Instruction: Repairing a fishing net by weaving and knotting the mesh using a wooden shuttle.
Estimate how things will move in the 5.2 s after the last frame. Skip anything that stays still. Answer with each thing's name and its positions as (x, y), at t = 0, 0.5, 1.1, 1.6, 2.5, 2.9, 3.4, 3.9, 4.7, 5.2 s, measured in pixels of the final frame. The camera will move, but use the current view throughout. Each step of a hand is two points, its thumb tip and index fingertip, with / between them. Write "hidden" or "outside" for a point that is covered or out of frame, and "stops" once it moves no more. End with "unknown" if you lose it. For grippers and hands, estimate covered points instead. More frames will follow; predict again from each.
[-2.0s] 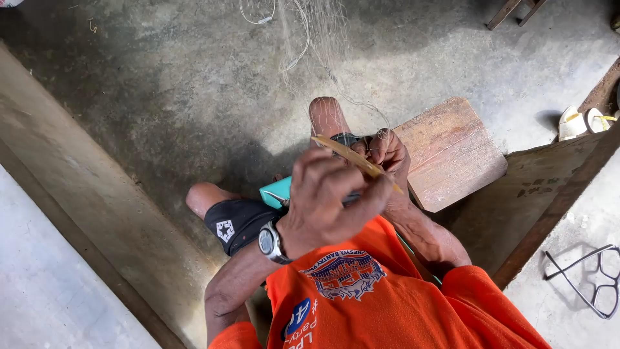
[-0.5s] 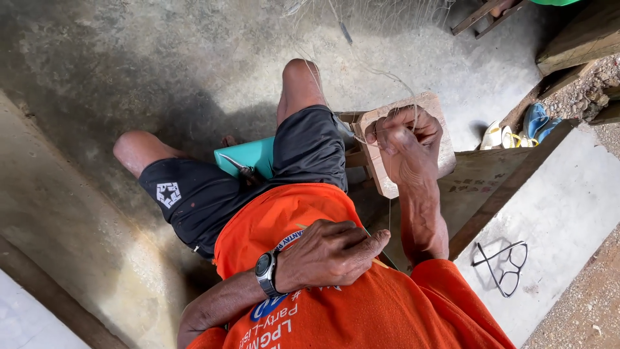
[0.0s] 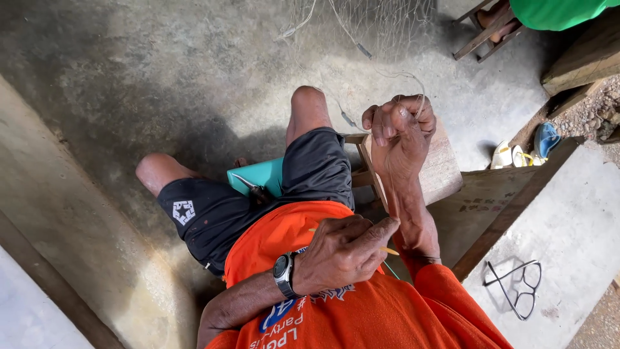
wooden netting shuttle: (373, 246) (375, 262) (377, 257) (398, 271) (387, 271) (394, 254) (344, 170) (349, 172) (461, 130) outside
nylon fishing net: (373, 39) (364, 37) (364, 52) (390, 35) (369, 55) (368, 53) (364, 56) (357, 47) (352, 31) hidden
left hand: (377, 239)/(393, 220) (372, 250)/(389, 230) (409, 257)/(425, 237) (396, 255)/(421, 234) (398, 262)/(408, 238) (393, 264)/(415, 230) (379, 166)/(383, 156) (372, 167)/(380, 158) (454, 140)/(462, 120) (427, 120)/(463, 86)
right hand: (398, 110)/(390, 114) (391, 142)/(397, 123) (376, 141)/(409, 126) (426, 142)/(439, 127) (387, 159)/(406, 150) (409, 162)/(402, 156) (416, 166)/(404, 163) (405, 168)/(393, 168) (383, 161)/(390, 149) (381, 145)/(393, 148)

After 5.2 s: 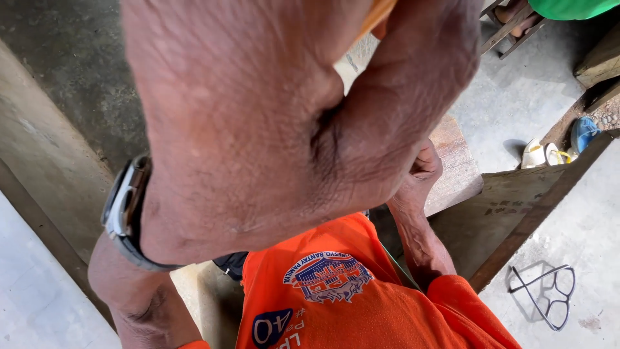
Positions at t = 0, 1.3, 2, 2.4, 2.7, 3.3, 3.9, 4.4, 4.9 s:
wooden netting shuttle: (376, 17) (364, 155) (406, 160) (145, 150) (131, 147) (290, 158) (271, 167) (276, 173) (303, 158)
nylon fishing net: hidden (360, 59) (350, 43) (355, 54) (344, 55) (309, 72) (288, 72) (320, 75) (295, 67)
left hand: (383, 130)/(407, 100) (362, 160)/(372, 146) (415, 161)/(428, 159) (195, 156)/(197, 104) (65, 145)/(51, 120) (302, 138)/(304, 137) (265, 167)/(270, 151) (290, 168)/(297, 155) (303, 161)/(299, 139)
right hand: (388, 152)/(401, 154) (418, 137)/(393, 152) (402, 144)/(390, 149) (383, 152)/(387, 149) (393, 145)/(379, 143) (363, 147)/(355, 144) (345, 154)/(344, 151) (335, 157)/(335, 153) (322, 169)/(324, 163)

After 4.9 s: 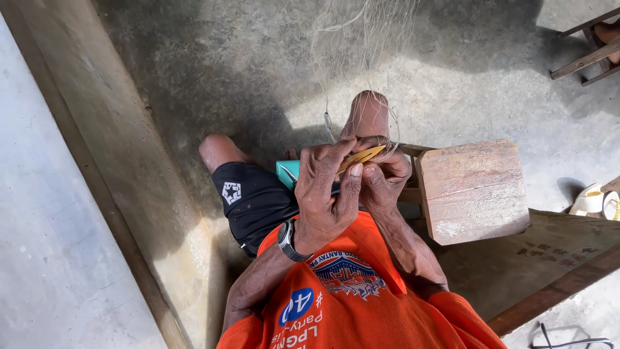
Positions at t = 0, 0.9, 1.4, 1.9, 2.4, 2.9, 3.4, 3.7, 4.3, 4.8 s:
wooden netting shuttle: (354, 159) (448, 217) (492, 273) (487, 280) (331, 164) (352, 159) (353, 162) (363, 167) (382, 284) (328, 280)
nylon fishing net: (363, 53) (404, 45) (419, 54) (422, 56) (406, 62) (400, 67) (397, 66) (393, 66) (393, 81) (390, 96)
left hand: (352, 161)/(355, 138) (488, 262)/(484, 269) (575, 336)/(612, 346) outside (361, 172)/(368, 163) (354, 162)/(381, 158) (371, 168)/(382, 161) (379, 174)/(392, 169) (380, 322)/(398, 292) (324, 292)/(326, 288)
right hand: (365, 170)/(367, 163) (398, 163)/(404, 164) (420, 175)/(435, 174) (436, 170)/(449, 174) (418, 175)/(430, 175) (406, 178)/(421, 177) (392, 182)/(406, 178) (391, 182)/(405, 180) (401, 180)/(417, 180) (408, 178)/(422, 181)

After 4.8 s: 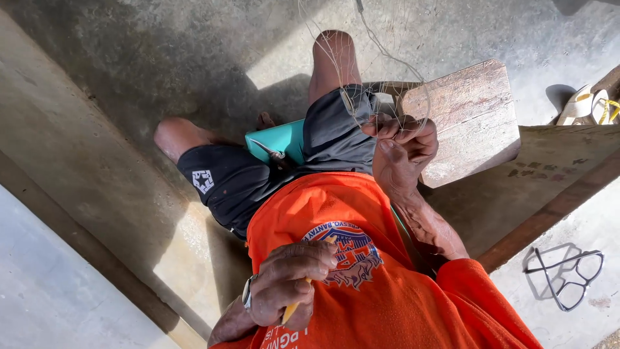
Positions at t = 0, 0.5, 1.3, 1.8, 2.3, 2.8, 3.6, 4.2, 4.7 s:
wooden netting shuttle: (308, 281) (199, 304) (315, 143) (331, 143) (376, 297) (369, 263) (348, 167) (375, 167) (153, 246)
nylon fishing net: (349, 39) (350, 23) (368, 1) (354, 4) (347, 9) (358, 7) (352, 22) (349, 15) (381, 4)
left hand: (305, 296)/(306, 292) (187, 326)/(171, 310) (312, 150)/(341, 137) (363, 155)/(380, 141) (382, 312)/(380, 320) (369, 259)/(386, 252) (360, 161)/(370, 149) (382, 167)/(390, 153) (166, 259)/(143, 248)
right hand: (385, 138)/(401, 139) (392, 128)/(405, 130) (406, 127)/(418, 131) (401, 138)/(407, 132) (396, 119)/(400, 115) (371, 138)/(391, 131) (419, 137)/(412, 140) (395, 158)/(383, 156) (416, 149)/(432, 156)

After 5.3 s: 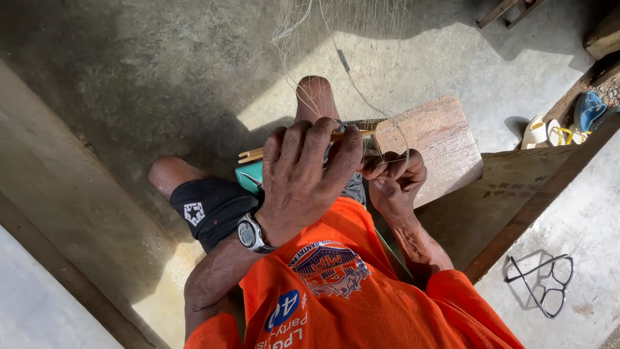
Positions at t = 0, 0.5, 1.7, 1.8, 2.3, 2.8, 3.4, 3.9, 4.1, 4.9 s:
wooden netting shuttle: (308, 145) (334, 159) (393, 266) (410, 262) (335, 146) (364, 196) (316, 229) (267, 285) (356, 323) (321, 178)
nylon fishing net: (334, 44) (324, 45) (359, 34) (357, 31) (371, 32) (329, 24) (327, 26) (340, 40) (324, 44) (320, 60)
left hand: (341, 136)/(354, 133) (381, 182)/(384, 176) (396, 272)/(415, 287) (421, 274)/(434, 273) (357, 145)/(368, 139) (373, 215)/(384, 215) (334, 223)/(338, 215) (244, 303)/(228, 295) (350, 338)/(368, 329) (328, 169)/(334, 159)
right hand: (370, 182)/(393, 180) (370, 171)/(372, 167) (388, 151)/(402, 140) (380, 158)/(401, 145) (432, 151)/(412, 158) (376, 154)/(378, 154) (354, 146)/(361, 146) (357, 146)/(371, 150) (346, 160)/(358, 154) (376, 164)/(355, 177)

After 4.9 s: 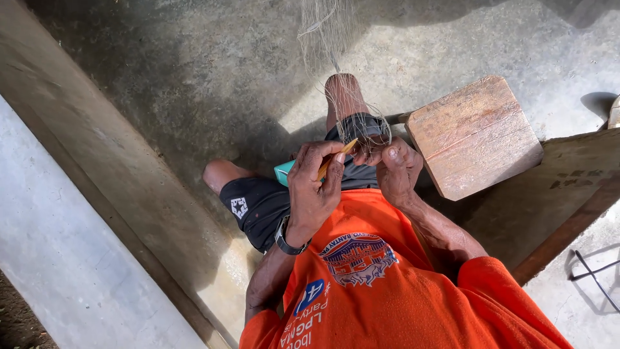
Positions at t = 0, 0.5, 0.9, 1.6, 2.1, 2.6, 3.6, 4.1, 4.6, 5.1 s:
wooden netting shuttle: (331, 161) (335, 162) (372, 202) (317, 284) (347, 155) (330, 160) (375, 205) (350, 170) (325, 156) (330, 167)
left hand: (337, 152)/(343, 142) (342, 157)/(352, 150) (381, 237)/(385, 240) (317, 283)/(322, 276) (357, 146)/(364, 136) (356, 159)/(365, 151) (378, 262)/(386, 258) (346, 177)/(362, 163) (346, 155)/(359, 149) (353, 170)/(365, 165)
right hand: (392, 148)/(373, 162) (385, 140)/(370, 161) (379, 154)/(374, 157) (364, 139)/(386, 139) (408, 142)/(392, 159) (397, 130)/(383, 154) (398, 151)/(388, 162) (414, 149)/(397, 165) (411, 149)/(391, 164) (401, 156)/(382, 171)

